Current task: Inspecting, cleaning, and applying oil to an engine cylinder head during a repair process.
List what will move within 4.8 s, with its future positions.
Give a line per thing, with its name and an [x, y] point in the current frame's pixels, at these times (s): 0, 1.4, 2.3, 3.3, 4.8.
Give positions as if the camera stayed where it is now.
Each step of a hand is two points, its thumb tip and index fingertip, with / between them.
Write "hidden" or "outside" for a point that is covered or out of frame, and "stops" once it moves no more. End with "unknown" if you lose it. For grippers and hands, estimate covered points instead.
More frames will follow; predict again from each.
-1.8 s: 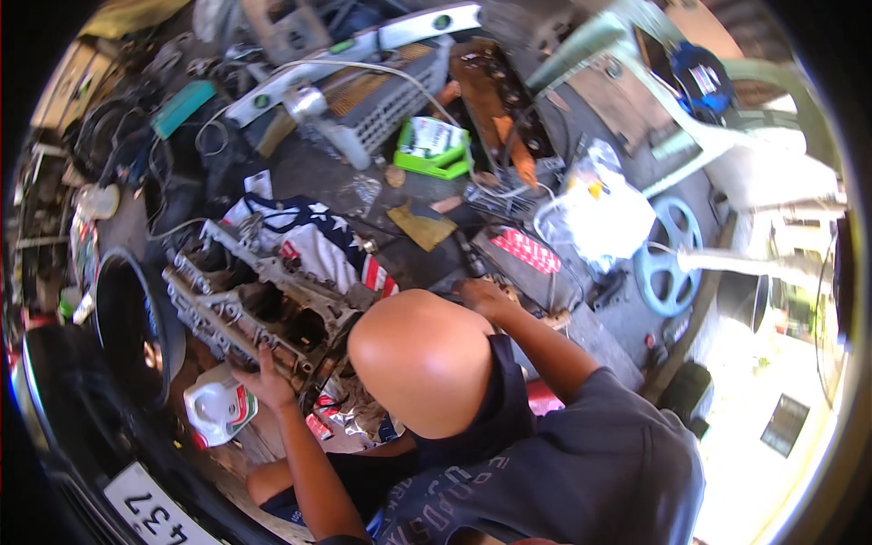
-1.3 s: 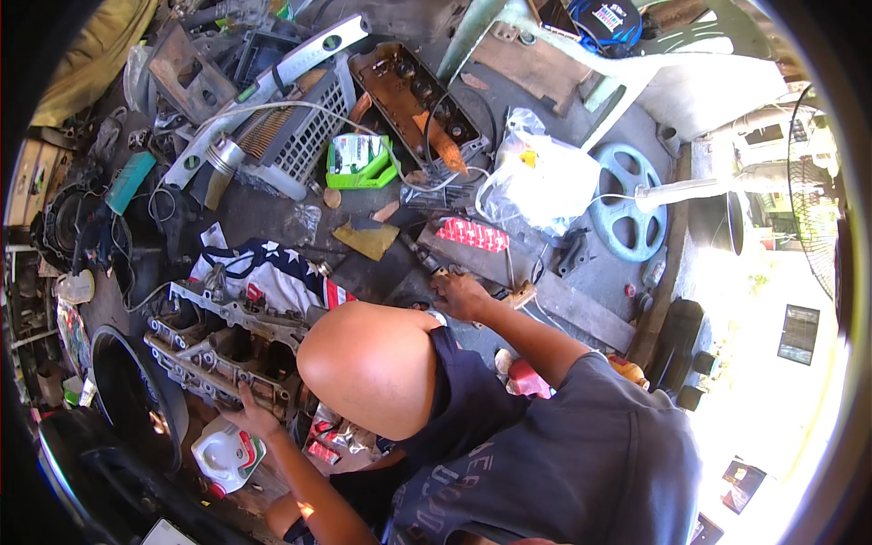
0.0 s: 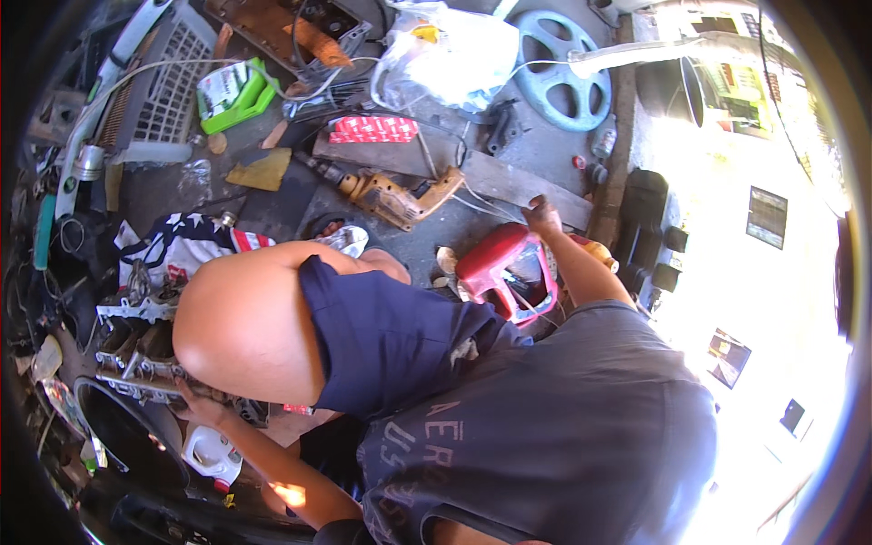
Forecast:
left hand: [178, 375]/[172, 387] [178, 379]/[170, 388] [187, 365]/[176, 390] [188, 349]/[176, 386] [190, 352]/[178, 389]
right hand: [519, 209]/[531, 204] [495, 143]/[514, 131] [505, 157]/[519, 135] [181, 287]/[144, 270] [217, 364]/[203, 344]

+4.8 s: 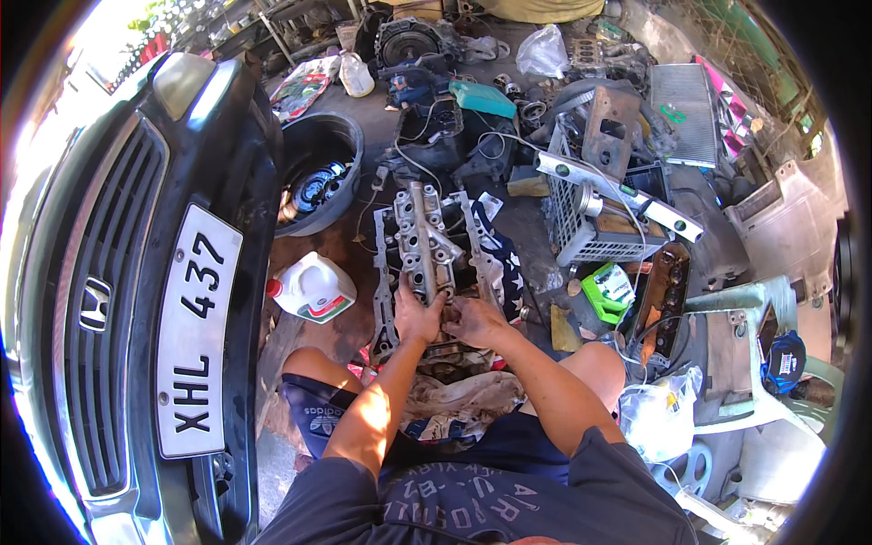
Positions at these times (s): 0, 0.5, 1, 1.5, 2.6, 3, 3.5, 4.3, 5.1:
left hand: [445, 297]/[399, 274] [443, 296]/[399, 273] [444, 298]/[399, 276] [444, 294]/[399, 272] [446, 299]/[402, 277] [446, 295]/[401, 274] [445, 295]/[399, 272] [448, 288]/[402, 268] [427, 283]/[391, 263]
right hand: [447, 328]/[456, 312] [446, 327]/[454, 310] [447, 329]/[457, 318] [446, 328]/[454, 311] [449, 330]/[460, 320] [449, 327]/[458, 317] [474, 283]/[482, 274] [479, 319]/[488, 309] [467, 306]/[468, 301]

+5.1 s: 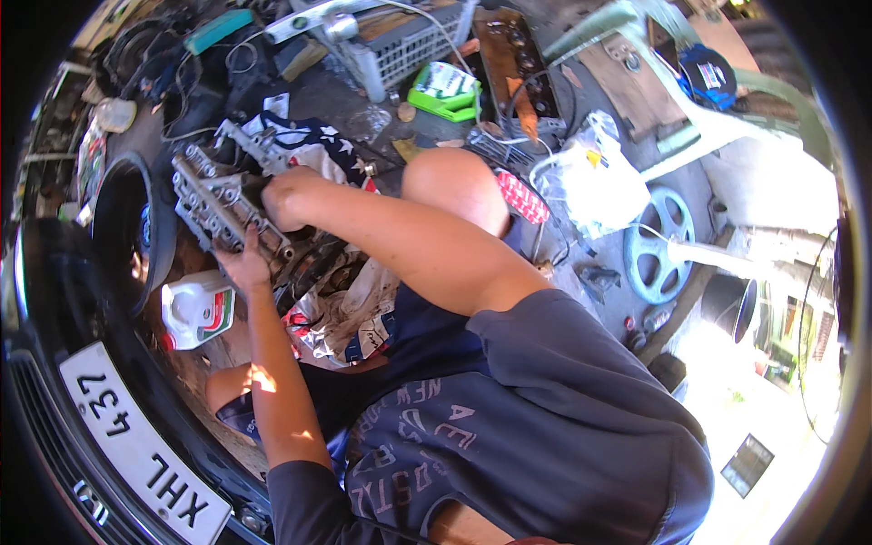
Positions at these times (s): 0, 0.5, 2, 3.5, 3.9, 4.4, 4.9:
black metal mounting bracket: [597, 279] [597, 279] [604, 266] [588, 247] [591, 244] [617, 238] [257, 270]
left hand: [250, 225]/[216, 236] [240, 228]/[214, 235] [248, 231]/[215, 242] [228, 254]/[205, 250] [254, 226]/[218, 239] [252, 218]/[220, 236] [263, 207]/[237, 230]
right hand: [284, 217]/[287, 211] [534, 185]/[546, 172] [608, 266]/[614, 264] [610, 242]/[591, 245] [608, 232]/[597, 232] [618, 245]/[634, 227] [327, 256]/[347, 166]

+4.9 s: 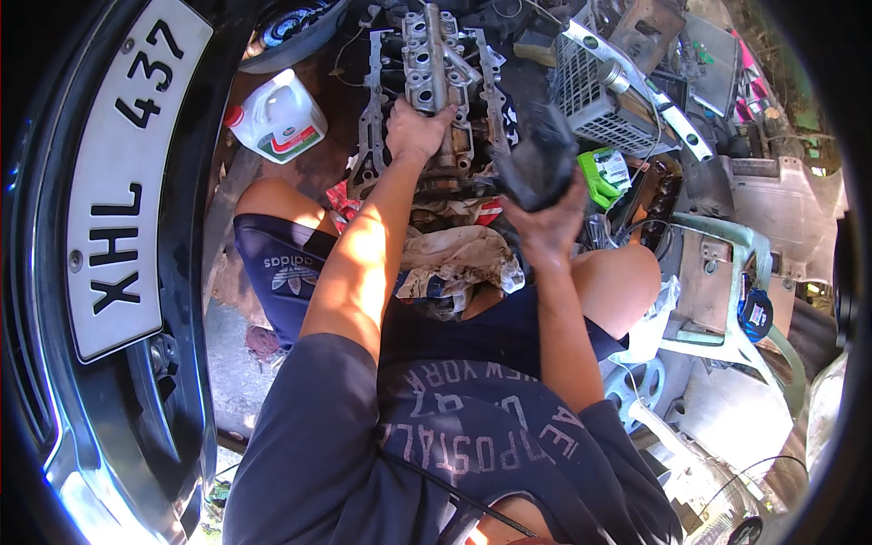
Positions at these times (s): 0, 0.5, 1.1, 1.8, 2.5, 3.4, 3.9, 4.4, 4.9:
black metal mounting bracket: [540, 161] [504, 138] [517, 126] [526, 43] [505, 12] outside outside outside hidden
right hand: [504, 199]/[577, 165] [472, 169]/[538, 143] [475, 164]/[542, 137] [486, 72]/[556, 60] [478, 36]/[526, 22] [470, 20]/[514, 5] [411, 4]/outside [583, 20]/[583, 9] [658, 301]/[652, 296]

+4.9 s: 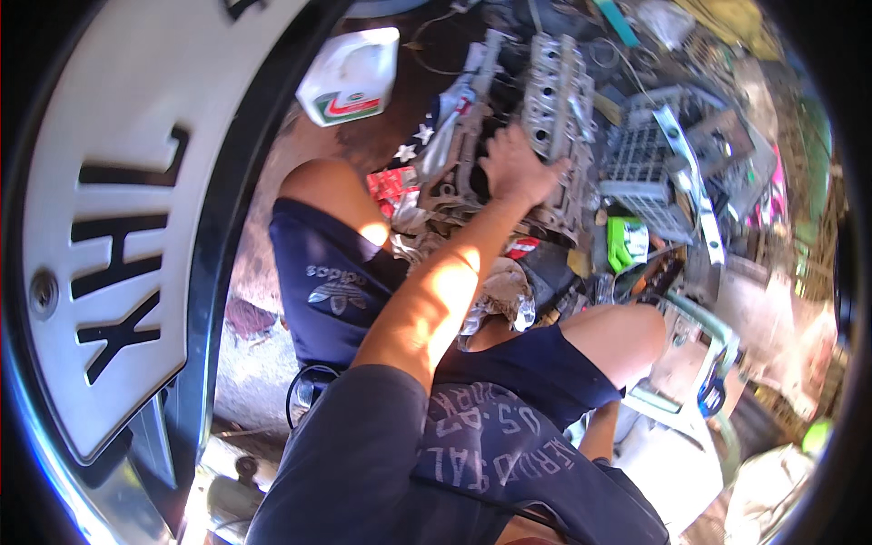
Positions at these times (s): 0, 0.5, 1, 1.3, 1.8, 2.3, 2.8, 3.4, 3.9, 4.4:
slim metal rod tool: hidden hidden hidden hidden hidden hidden hidden hidden [617, 238] [572, 216]
left hand: [563, 165]/[509, 130] [538, 157]/[490, 121] [519, 142]/[480, 113] [521, 144]/[481, 116] [526, 140]/[491, 111] [520, 137]/[488, 111] [532, 151]/[499, 120] [536, 152]/[489, 115] [545, 154]/[496, 112] [549, 157]/[500, 113]
right hand: [638, 366]/[634, 359] [581, 393]/[579, 385] [553, 374]/[550, 368] [558, 349]/[556, 342] [576, 353]/[575, 348] [593, 325]/[593, 323] [552, 302]/[553, 298] [621, 330]/[618, 328] [649, 241]/[644, 236] [589, 211]/[592, 207]

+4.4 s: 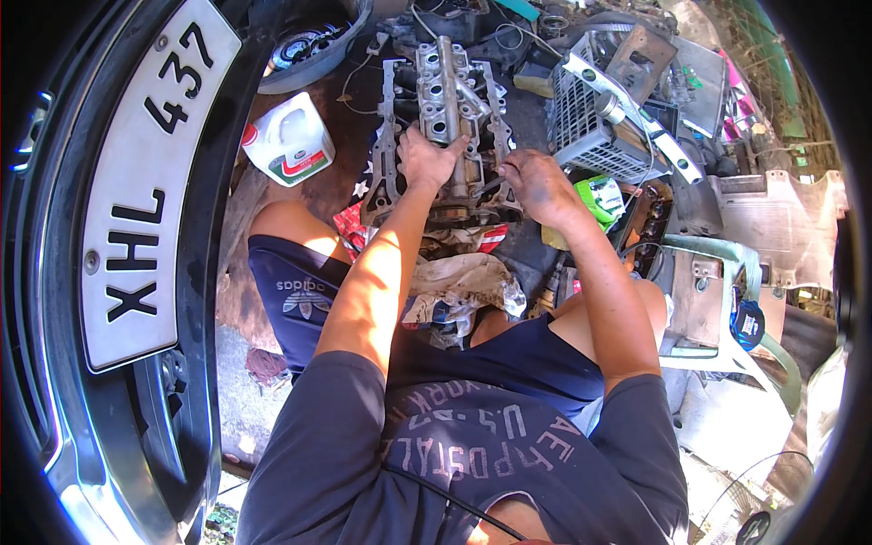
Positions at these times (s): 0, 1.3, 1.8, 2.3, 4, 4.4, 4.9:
slim metal rod tool: [490, 183] [475, 186] [473, 178] [469, 182] [476, 195] hidden hidden
right hand: [502, 171]/[509, 168] [491, 204]/[489, 194] [472, 196]/[480, 187] [479, 198]/[482, 188] [471, 206]/[486, 193] [714, 236]/[710, 226] [592, 293]/[595, 290]

